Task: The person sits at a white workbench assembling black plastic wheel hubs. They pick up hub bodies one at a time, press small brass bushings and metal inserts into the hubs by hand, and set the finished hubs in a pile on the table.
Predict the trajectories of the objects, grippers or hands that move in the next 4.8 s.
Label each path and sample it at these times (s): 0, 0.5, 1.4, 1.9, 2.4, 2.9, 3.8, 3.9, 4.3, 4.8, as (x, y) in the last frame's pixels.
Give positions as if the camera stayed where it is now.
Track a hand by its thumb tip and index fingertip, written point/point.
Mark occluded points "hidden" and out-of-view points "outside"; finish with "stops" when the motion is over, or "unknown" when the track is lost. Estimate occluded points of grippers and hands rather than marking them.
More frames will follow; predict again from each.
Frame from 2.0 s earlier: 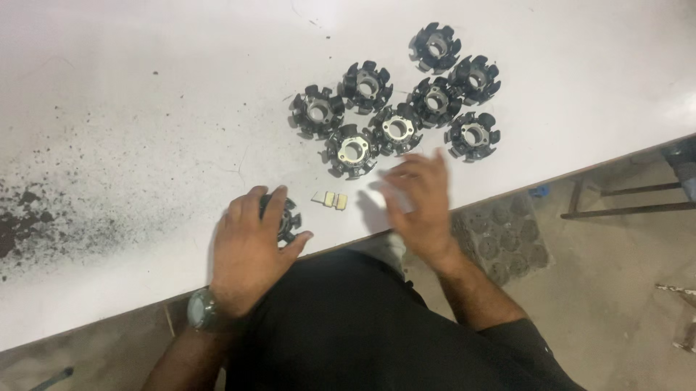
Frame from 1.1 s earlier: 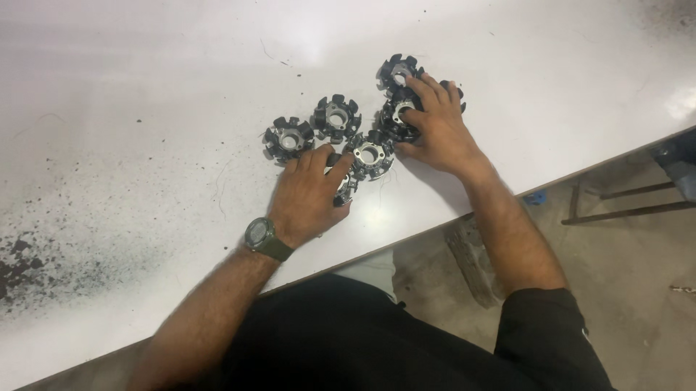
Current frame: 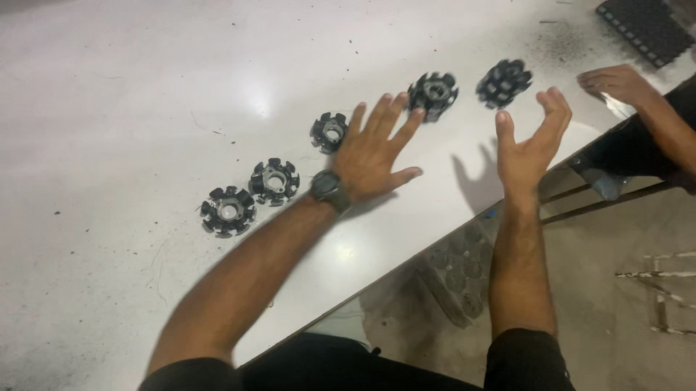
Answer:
black toothed hub: (331, 133) (332, 133) (370, 116) (463, 17) (463, 17) hidden hidden hidden hidden hidden
black toothed hub: (227, 212) (239, 200) hidden hidden hidden hidden hidden hidden hidden hidden
small blade with taped grip: (259, 297) (259, 297) (259, 297) (281, 274) (244, 381) outside outside outside (146, 355) (149, 358)
left hand: (416, 171)/(416, 109) (267, 209)/(245, 173) (151, 332)/(113, 288) (274, 289)/(270, 266) (238, 388)/(234, 374) outside outside outside (81, 341)/(71, 326) outside
right hand: (491, 113)/(529, 89) (325, 165)/(331, 129) (358, 139)/(371, 111) (397, 58)/(429, 43) (169, 120)/(189, 83) outside outside outside outside (186, 346)/(166, 329)

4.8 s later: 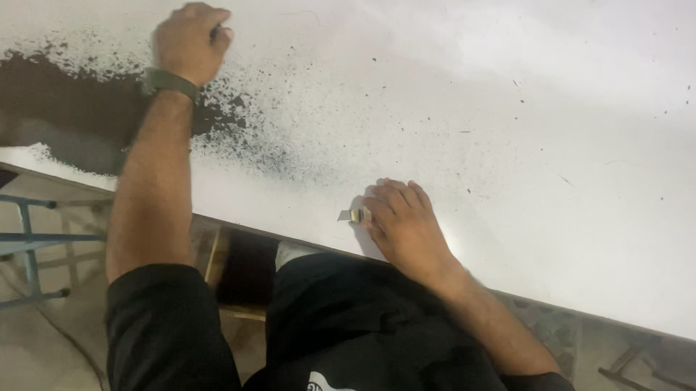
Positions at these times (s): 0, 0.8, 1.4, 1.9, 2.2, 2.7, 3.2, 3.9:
small blade with taped grip: (356, 216) (466, 234) (443, 225) (451, 238) (432, 265) (427, 268) (429, 272) (423, 266)
small black bobbin: hidden (374, 200) (412, 241) stops
left hand: (252, 19)/outside (376, 208)/(365, 192) (401, 246)/(415, 237) (399, 253)/(401, 246) (408, 252)/(406, 247) (406, 256)/(407, 251) (405, 256)/(406, 250) (400, 256)/(401, 252)
right hand: (371, 228)/(369, 205) (460, 241)/(472, 229) (419, 263)/(435, 233) (424, 259)/(439, 244) (422, 266)/(432, 259) (418, 265)/(426, 259) (418, 268)/(426, 261) (418, 265)/(419, 260)

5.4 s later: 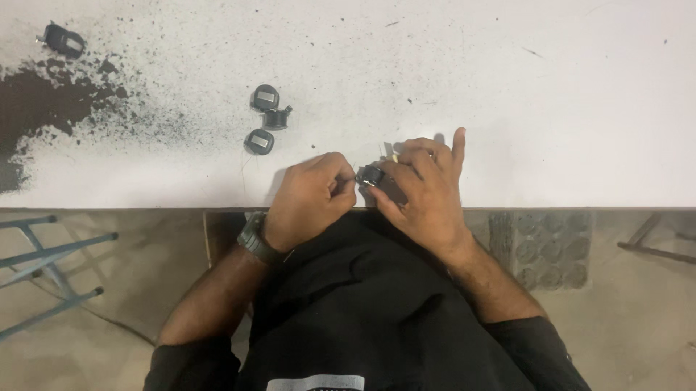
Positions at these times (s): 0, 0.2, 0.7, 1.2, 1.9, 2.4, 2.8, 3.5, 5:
small blade with taped grip: (394, 156) (392, 190) (392, 197) (432, 162) (379, 161) (392, 194) (380, 210) (372, 208) (376, 165)
small black bobbin: (370, 175) (368, 178) (366, 180) (402, 128) stops
small black bobbin: (259, 141) (259, 141) (259, 141) (265, 137) (364, 177) (362, 179) (362, 182) (361, 182) (356, 182)
left hand: (352, 185)/(345, 181) (361, 186)/(351, 182) (365, 188)/(355, 184) (281, 150)/(258, 123) (349, 201)/(353, 182) (354, 200)/(351, 185) (353, 199)/(351, 190) (352, 197)/(352, 196) (337, 190)/(334, 181)
right hand: (375, 191)/(385, 170) (389, 194)/(393, 188) (389, 199)/(385, 191) (433, 167)/(434, 162) (363, 195)/(371, 171) (384, 200)/(385, 192) (373, 208)/(374, 201) (367, 206)/(368, 201) (358, 197)/(364, 173)

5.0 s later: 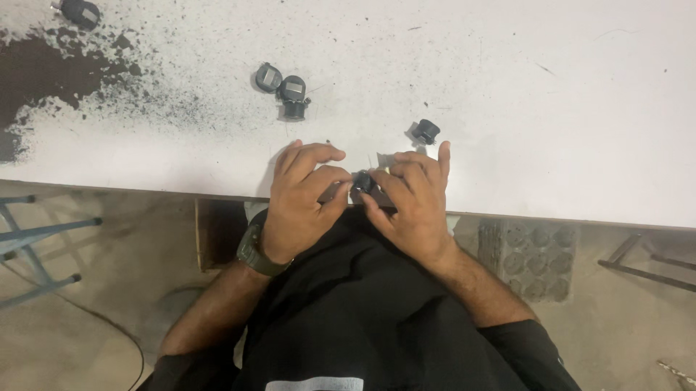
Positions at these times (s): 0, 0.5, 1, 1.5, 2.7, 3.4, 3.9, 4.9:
small blade with taped grip: (385, 166) (379, 170) (388, 167) (381, 209) (419, 150) (382, 163) (389, 166) (381, 212)
small black bobbin: (362, 181) (359, 186) (361, 184) (369, 185) (420, 138) stops
small black bobbin: (294, 110) (294, 110) (294, 110) (294, 110) (294, 110) (329, 166) (366, 181) (365, 185)
left hand: (345, 188)/(344, 178) (351, 197)/(348, 192) (345, 191)/(335, 191) (354, 197)/(344, 193) (332, 147)/(314, 139) (325, 178)/(328, 155) (356, 197)/(357, 184) (356, 198)/(353, 190)
right hand: (364, 197)/(373, 173) (359, 202)/(369, 181) (369, 202)/(376, 178) (378, 209)/(378, 201) (419, 159)/(422, 148) (375, 189)/(370, 170) (370, 197)/(381, 178) (371, 209)/(376, 203)

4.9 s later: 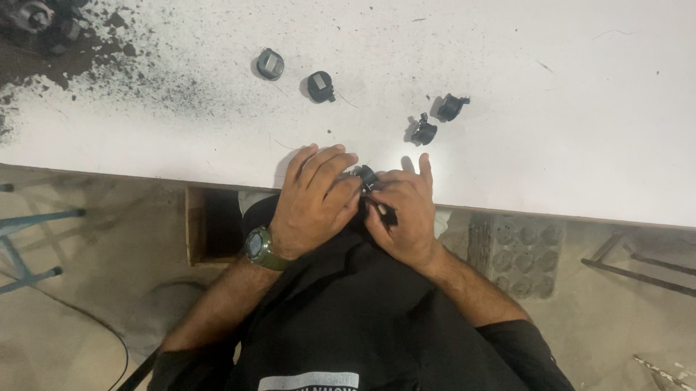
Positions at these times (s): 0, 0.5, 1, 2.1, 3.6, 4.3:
small blade with taped grip: (380, 205) (372, 197) (374, 203) (384, 150) (378, 168) (377, 169)
left hand: (355, 191)/(352, 182) (356, 193)/(354, 189) (347, 190)/(346, 183) (351, 177)/(364, 148) (334, 189)/(337, 181) (339, 184)/(338, 178)
right hand: (370, 202)/(376, 196) (367, 200)/(373, 199) (368, 203)/(374, 200) (364, 180)/(372, 158) (357, 197)/(369, 179) (359, 199)/(369, 181)

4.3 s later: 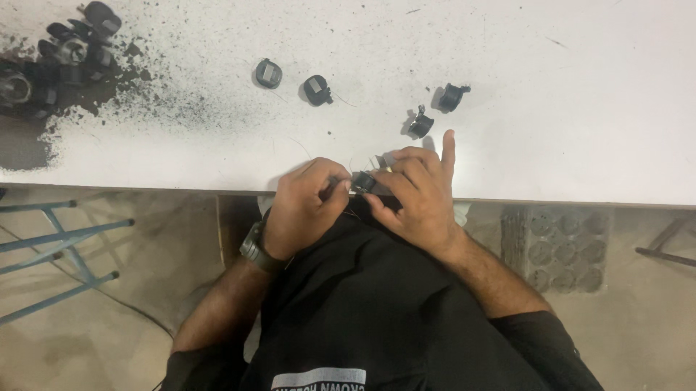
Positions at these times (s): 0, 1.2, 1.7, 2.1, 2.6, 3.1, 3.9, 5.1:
small blade with taped grip: (384, 165) (397, 205) (443, 154) (408, 158) (394, 159) (400, 171) (385, 195) (379, 185)
small black bobbin: (362, 181) (368, 182) (409, 136) stops
small black bobbin: (316, 89) (316, 89) (316, 89) (345, 160) (370, 173) (370, 171) (370, 172) (367, 166)
left hand: (345, 183)/(344, 177) (367, 193)/(359, 189) (331, 106)/(303, 92) (349, 162)/(347, 145) (353, 199)/(363, 172) (360, 185)/(356, 175) (363, 187)/(361, 185) (350, 180)/(343, 175)
right hand: (369, 197)/(376, 178) (389, 201)/(391, 196) (436, 158)/(443, 151) (394, 187)/(394, 165) (373, 187)/(388, 169) (386, 190)/(387, 179) (380, 194)/(381, 187) (382, 187)/(378, 186)

